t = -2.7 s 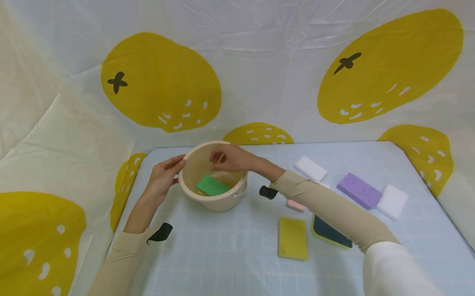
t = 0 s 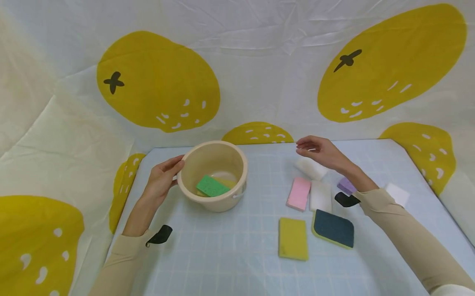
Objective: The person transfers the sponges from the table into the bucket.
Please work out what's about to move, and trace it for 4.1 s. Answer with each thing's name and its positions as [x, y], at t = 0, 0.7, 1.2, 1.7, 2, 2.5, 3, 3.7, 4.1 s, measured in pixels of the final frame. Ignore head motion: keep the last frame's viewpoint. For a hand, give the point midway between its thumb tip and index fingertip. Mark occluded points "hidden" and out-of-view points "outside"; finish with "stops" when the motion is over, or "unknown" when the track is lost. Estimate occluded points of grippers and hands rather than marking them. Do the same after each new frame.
white sponge: [311, 169] [311, 169] [311, 169] [308, 168] [308, 168] [309, 169] [312, 161] [300, 154] [289, 150]
right hand: [299, 149] [313, 154] [314, 160] [312, 165] [312, 165] [313, 162] [316, 154] [307, 146] [297, 141]

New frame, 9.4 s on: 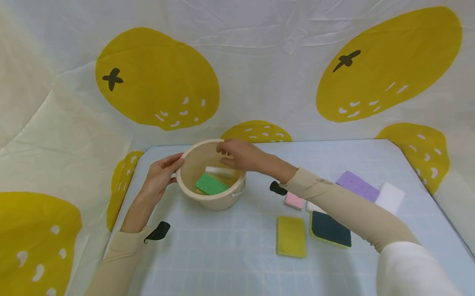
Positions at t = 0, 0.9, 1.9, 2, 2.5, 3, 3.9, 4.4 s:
pink sponge: [295, 199] [295, 199] [295, 199] [295, 199] [295, 199] [296, 193] [298, 193] [298, 189]
right hand: [217, 158] [252, 150] [281, 167] [283, 170] [289, 185] [294, 194] [294, 199] [297, 192]

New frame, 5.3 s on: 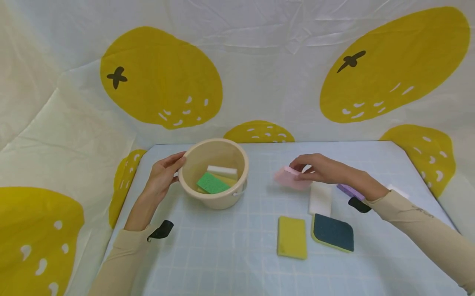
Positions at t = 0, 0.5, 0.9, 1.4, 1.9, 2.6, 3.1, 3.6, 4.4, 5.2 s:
pink sponge: [292, 178] [286, 170] [278, 161] [262, 152] [244, 148] [226, 151] [216, 160] [210, 172] [210, 182] [211, 183]
right hand: [294, 177] [290, 168] [285, 157] [269, 147] [249, 144] [229, 146] [217, 154] [208, 168] [209, 181] [212, 167]

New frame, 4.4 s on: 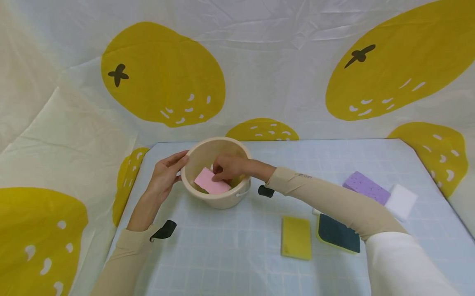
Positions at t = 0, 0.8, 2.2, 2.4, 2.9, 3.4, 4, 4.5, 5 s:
white sponge: [317, 211] [317, 211] [317, 211] [317, 211] [317, 211] [317, 211] [317, 211] [317, 211] [330, 202]
right hand: [212, 180] [215, 167] [250, 157] [259, 158] [279, 162] [293, 169] [311, 179] [323, 187] [333, 191]

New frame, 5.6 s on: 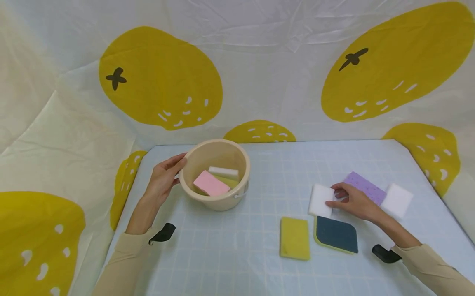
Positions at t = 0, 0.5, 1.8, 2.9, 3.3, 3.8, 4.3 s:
white sponge: [321, 201] [320, 202] [310, 180] [287, 157] [274, 152] [254, 151] [237, 149]
right hand: [331, 198] [331, 195] [322, 170] [299, 146] [286, 141] [265, 139] [248, 138]

